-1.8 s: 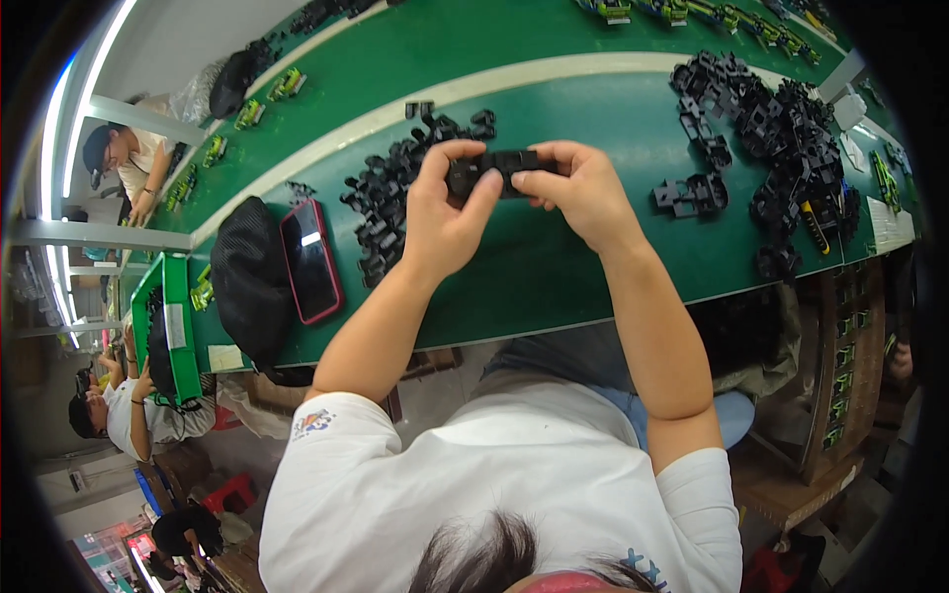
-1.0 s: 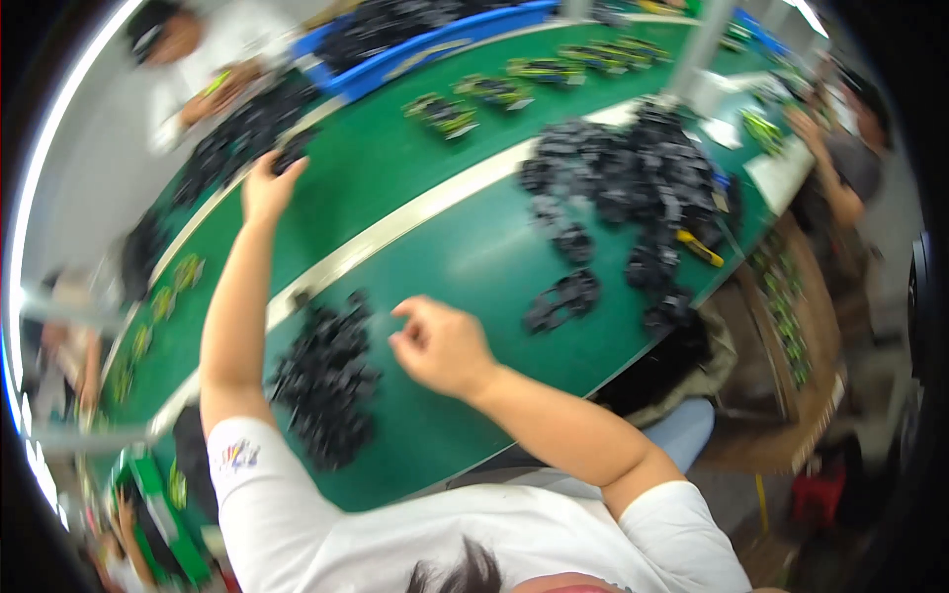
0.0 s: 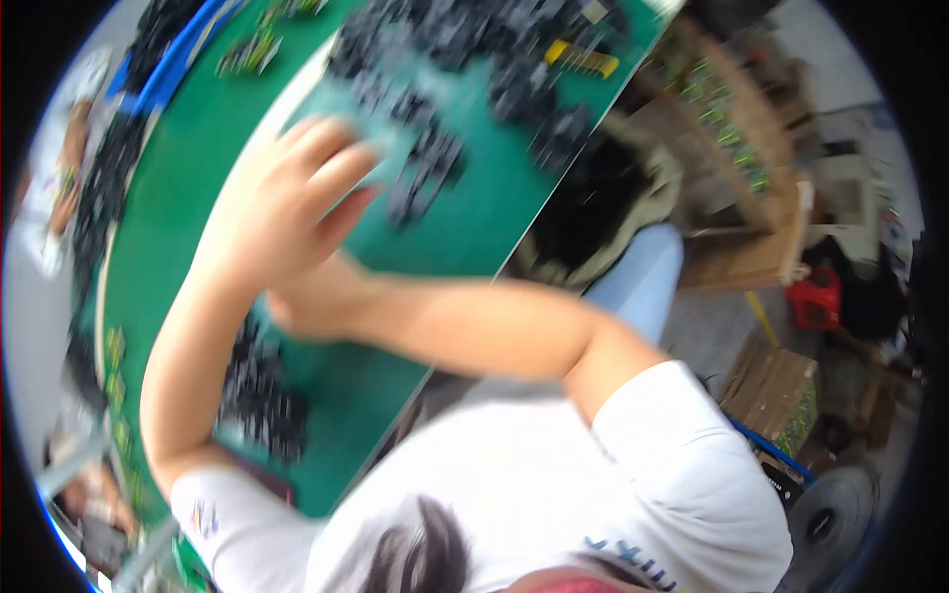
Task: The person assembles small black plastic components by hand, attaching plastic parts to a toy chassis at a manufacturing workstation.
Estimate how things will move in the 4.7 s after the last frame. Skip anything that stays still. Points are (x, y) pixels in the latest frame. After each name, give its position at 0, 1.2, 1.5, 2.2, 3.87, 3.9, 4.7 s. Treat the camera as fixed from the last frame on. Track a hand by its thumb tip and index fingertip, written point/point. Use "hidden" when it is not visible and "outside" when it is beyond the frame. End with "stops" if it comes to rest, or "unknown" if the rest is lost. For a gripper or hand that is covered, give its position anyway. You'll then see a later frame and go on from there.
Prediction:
black plastic toy chassis: (426, 175) (156, 350) (182, 349) (247, 341) (233, 333) (226, 330) hidden
small black plastic seat piece: hidden (225, 288) (236, 288) (231, 355) hidden hidden hidden
left hand: (350, 191)/(366, 156) (145, 392)/(141, 379) (171, 397)/(167, 379) (214, 358)/(213, 336) (249, 351)/(210, 341) (239, 353)/(201, 345) (121, 221)/(101, 233)
right hand: (267, 287)/(264, 286) (272, 285)/(262, 278) (244, 288)/(210, 278) (259, 355)/(210, 360) (219, 290)/(238, 279) (215, 281)/(237, 272) (250, 257)/(263, 255)

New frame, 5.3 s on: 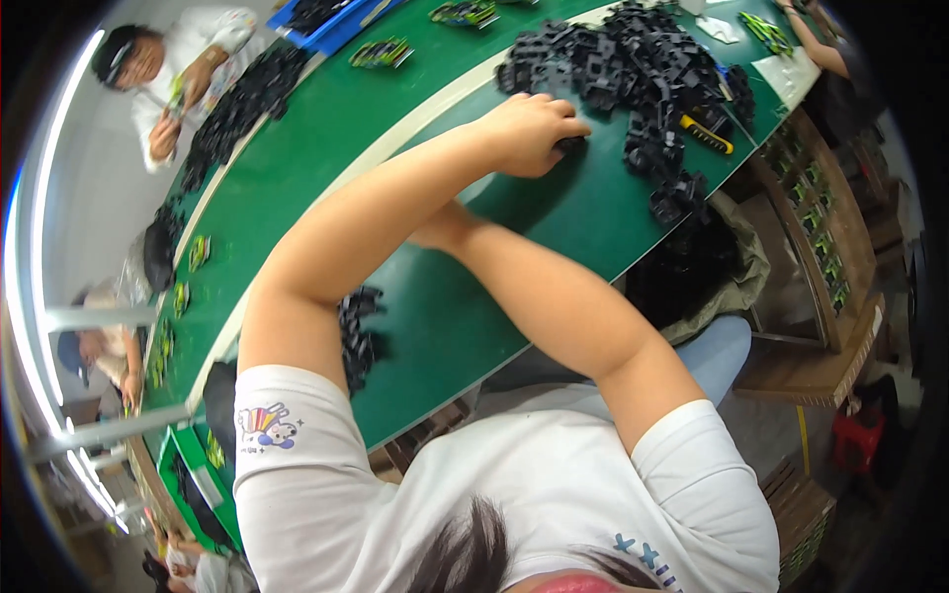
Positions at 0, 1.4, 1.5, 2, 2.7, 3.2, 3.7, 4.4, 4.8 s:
black plastic toy chassis: (571, 144) (300, 256) (301, 257) (313, 261) (344, 282) (339, 269) (349, 277) (355, 266) (253, 153)
small black plastic seat piece: hidden (407, 265) (406, 266) (404, 278) (351, 269) hidden hidden hidden hidden
left hand: (557, 147)/(592, 123) (295, 271)/(285, 257) (296, 272)/(286, 257) (286, 276)/(287, 260) (334, 273)/(333, 255) (313, 275)/(319, 257) (328, 280)/(329, 262) (376, 284)/(339, 255) (264, 170)/(243, 170)
right hand: (378, 204)/(374, 186) (431, 262)/(393, 256) (431, 260)/(395, 252) (418, 279)/(386, 272) (377, 285)/(339, 266) (345, 276)/(331, 222) (358, 256)/(366, 238) (364, 247)/(362, 231) (391, 187)/(403, 175)

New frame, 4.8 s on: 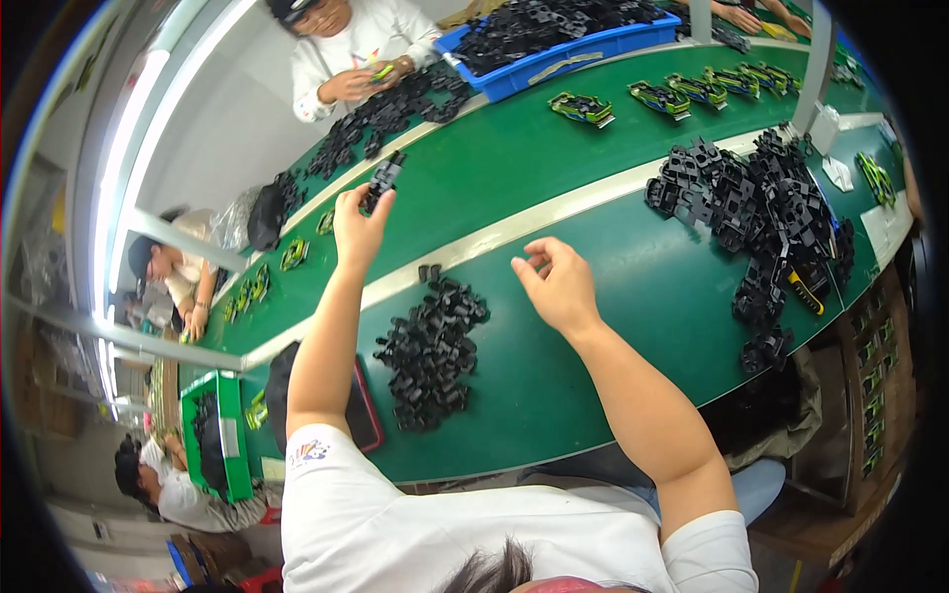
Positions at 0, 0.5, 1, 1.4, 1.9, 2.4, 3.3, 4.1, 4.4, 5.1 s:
black plastic toy chassis: hidden (665, 200) (673, 212) (634, 253) (410, 219) (404, 333) (446, 332) (450, 341) (452, 339) (464, 337)
small black plastic seat piece: hidden hidden hidden hidden (476, 301) (500, 293) hidden hidden hidden hidden
left hand: (390, 199)/(368, 191) (382, 138)/(362, 137) (653, 223)/(665, 193) (615, 247)/(622, 231) (386, 209)/(402, 215) (374, 303)/(399, 308) (397, 320)/(429, 322) (426, 323)/(441, 322) (429, 328)/(443, 324) (479, 352)/(450, 318)
right hand: (510, 263)/(522, 253) (507, 274)/(515, 276) (506, 265)/(506, 248) (493, 275)/(496, 253) (480, 318)/(466, 293) (495, 303)/(490, 282) (457, 317)/(464, 284) (462, 326)/(472, 310) (465, 335)/(473, 311) (479, 329)/(478, 306)

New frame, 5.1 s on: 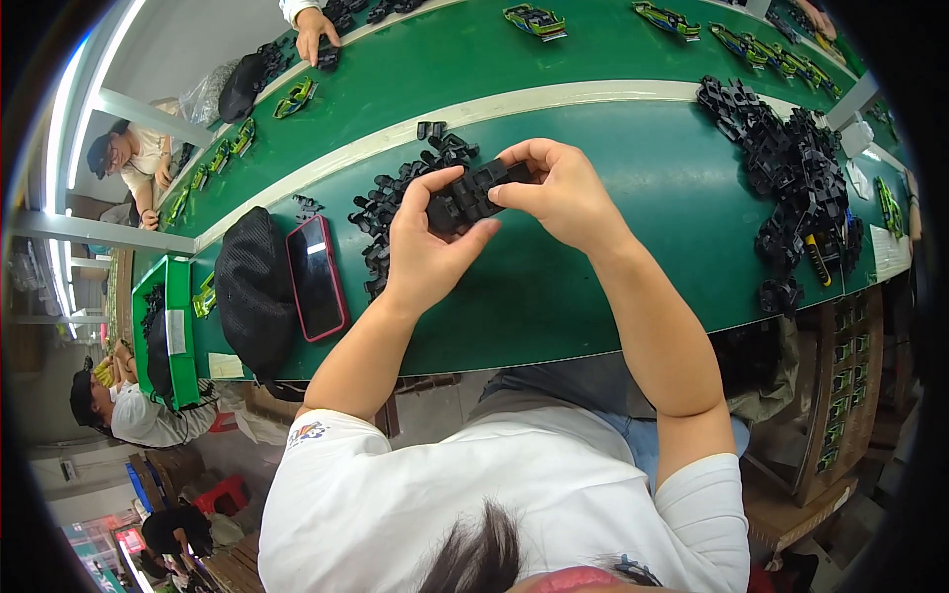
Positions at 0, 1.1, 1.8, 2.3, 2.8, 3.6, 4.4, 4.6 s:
black plastic toy chassis: hidden hidden (713, 102) (681, 109) (485, 154) (430, 156) (475, 171) (477, 176)
small black plastic seat piece: (499, 184) (499, 184) hidden hidden hidden (508, 142) hidden hidden
left hand: (489, 218)/(460, 174) (365, 39)/(342, 28) (715, 131)/(711, 88) (678, 150)/(696, 103) (510, 199)/(494, 106) (383, 144)/(393, 138) (447, 173)/(443, 158) (452, 179)/(446, 163)
right hand: (494, 191)/(494, 167) (545, 151)/(551, 149) (525, 151)/(527, 156) (531, 121)/(531, 114) (500, 155)/(482, 135) (509, 149)/(505, 140) (491, 154)/(504, 144) (491, 164)/(502, 155)

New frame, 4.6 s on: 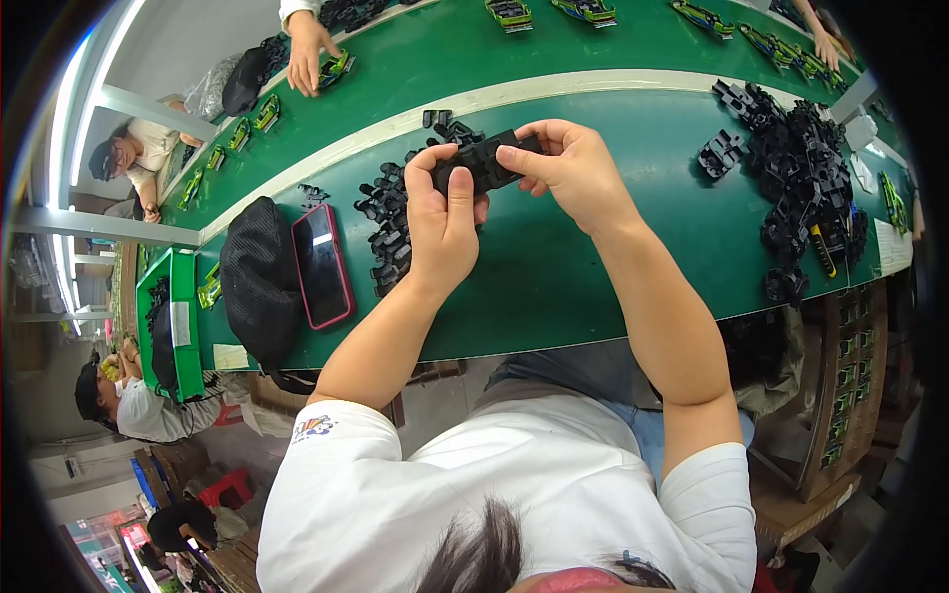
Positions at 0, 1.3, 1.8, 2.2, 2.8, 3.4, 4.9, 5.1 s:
black plastic toy chassis: (483, 163) outside hidden hidden hidden hidden hidden hidden
black plastic toy chassis: (722, 154) (722, 154) (722, 154) (696, 95) (371, 121) (360, 129) (493, 162) (495, 166)
left hand: (459, 166)/(453, 150) outside (618, 77)/(633, 64) (672, 111)/(684, 107) (351, 116)/(360, 110) (335, 131)/(345, 120) (468, 155)/(475, 145) (477, 167)/(476, 150)
right hand: (498, 152)/(509, 143) (542, 133)/(552, 140) (532, 139)/(542, 142) (528, 148)/(530, 128) (505, 158)/(510, 147) (462, 127)/(442, 125) (510, 138)/(517, 131) (511, 164)/(516, 147)

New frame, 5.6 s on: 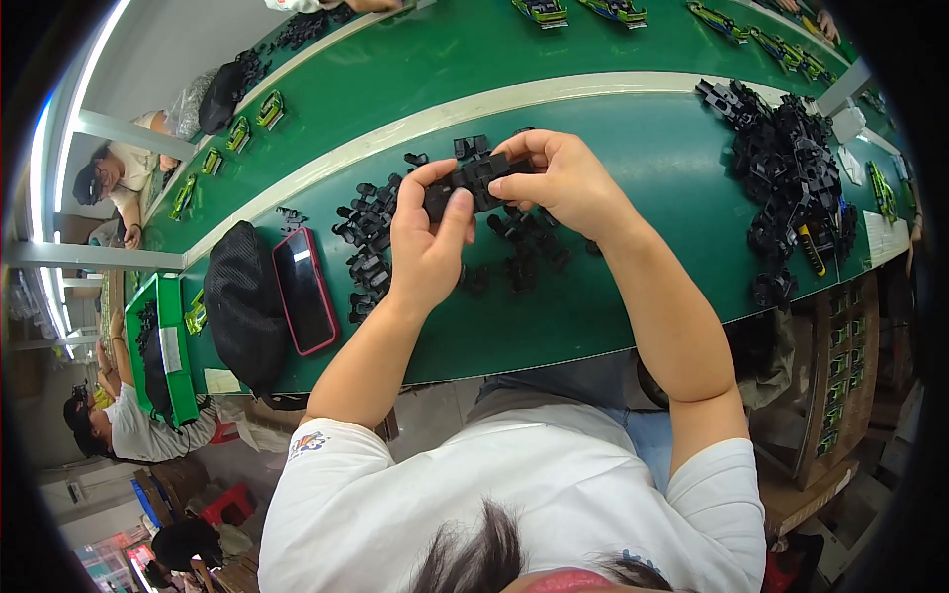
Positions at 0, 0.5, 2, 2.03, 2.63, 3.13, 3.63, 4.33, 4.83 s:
black plastic toy chassis: (477, 181) (449, 167) hidden hidden hidden hidden hidden hidden hidden
black plastic toy chassis: hidden hidden (714, 109) (712, 108) (634, 92) (560, 80) (520, 159) stops
small black plastic seat piece: hidden hidden (606, 223) (606, 223) (606, 223) (612, 226) (540, 147) hidden hidden
left hand: (459, 192)/(452, 165) (451, 194)/(414, 155) (686, 105)/(710, 92) (678, 100)/(705, 92) (639, 120)/(618, 72) (546, 124)/(530, 77) (521, 186)/(507, 144) (515, 192)/(501, 147) (518, 197)/(496, 147)
right hand: (492, 186)/(495, 163) (511, 134)/(515, 111) (594, 100)/(597, 103) (595, 100)/(596, 104) (617, 182)/(622, 170) (594, 213)/(597, 189) (529, 143)/(544, 121) (535, 143)/(536, 125) (538, 141)/(543, 135)

